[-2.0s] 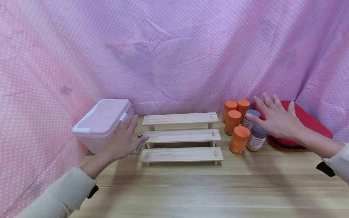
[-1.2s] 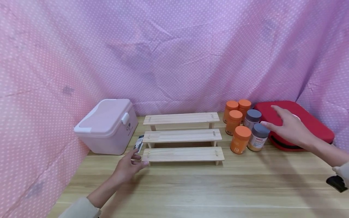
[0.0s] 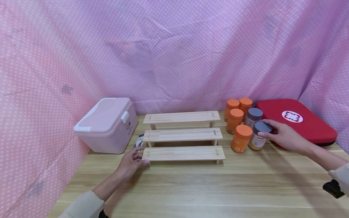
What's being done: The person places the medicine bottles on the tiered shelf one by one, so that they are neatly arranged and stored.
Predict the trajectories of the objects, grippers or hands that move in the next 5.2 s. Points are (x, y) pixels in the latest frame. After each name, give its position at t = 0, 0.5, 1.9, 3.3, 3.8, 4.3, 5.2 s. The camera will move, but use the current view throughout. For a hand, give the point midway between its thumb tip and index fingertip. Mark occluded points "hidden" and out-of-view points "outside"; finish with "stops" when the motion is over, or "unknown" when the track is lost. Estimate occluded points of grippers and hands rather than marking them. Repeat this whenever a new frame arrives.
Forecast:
gray-capped medicine bottle: (259, 136) (259, 136) (214, 96) (174, 105) stops
right hand: (261, 128) (260, 129) (214, 85) (167, 95) (189, 93) (231, 103) (243, 128)

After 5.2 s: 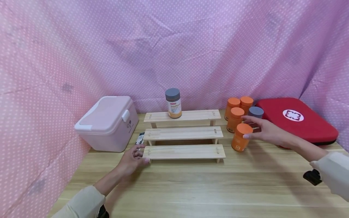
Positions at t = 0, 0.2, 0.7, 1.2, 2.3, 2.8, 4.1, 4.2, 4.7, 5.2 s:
orange medicine bottle: (242, 137) (241, 137) (242, 136) (245, 136) (213, 100) (200, 102) stops
right hand: (243, 127) (242, 129) (242, 130) (246, 128) (211, 91) (195, 96) (246, 99) (252, 101) (259, 108) (256, 112)

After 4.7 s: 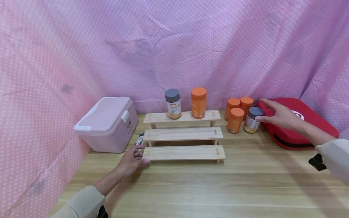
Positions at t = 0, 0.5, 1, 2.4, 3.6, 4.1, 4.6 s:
gray-capped medicine bottle: (253, 121) (253, 120) (253, 120) (255, 125) (211, 123) (179, 121) (172, 125)
right hand: (259, 108) (257, 113) (253, 111) (257, 116) (212, 114) (175, 113) (166, 118)

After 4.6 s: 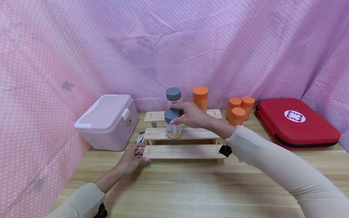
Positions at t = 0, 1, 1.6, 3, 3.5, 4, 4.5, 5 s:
orange medicine bottle: (237, 117) (237, 117) (237, 117) (236, 120) (240, 122) (247, 124) (240, 118) (213, 119)
right hand: (167, 117) (193, 120) (233, 110) (235, 112) (239, 113) (247, 115) (241, 108) (212, 111)

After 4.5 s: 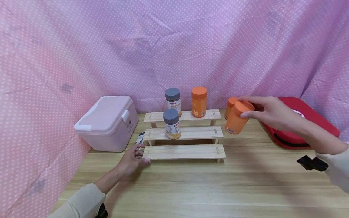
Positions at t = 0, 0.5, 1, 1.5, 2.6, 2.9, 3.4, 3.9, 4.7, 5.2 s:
orange medicine bottle: (238, 117) (212, 119) (202, 123) stops
orange medicine bottle: (246, 104) (246, 104) (246, 104) (246, 104) (246, 104) (246, 104) (245, 108) (245, 107) (253, 115) (249, 127)
right hand: (239, 108) (210, 111) (198, 115) (201, 116) (248, 98) (246, 93) (245, 99) (244, 101) (255, 107) (252, 118)

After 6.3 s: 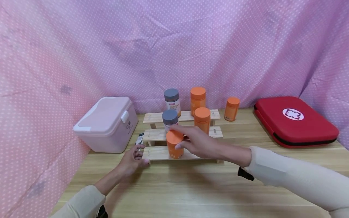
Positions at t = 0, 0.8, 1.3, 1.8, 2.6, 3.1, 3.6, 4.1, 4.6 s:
right hand: (170, 139) (166, 140) (166, 140) (175, 139) (234, 112) (236, 97) (234, 98) (229, 102) (230, 103)

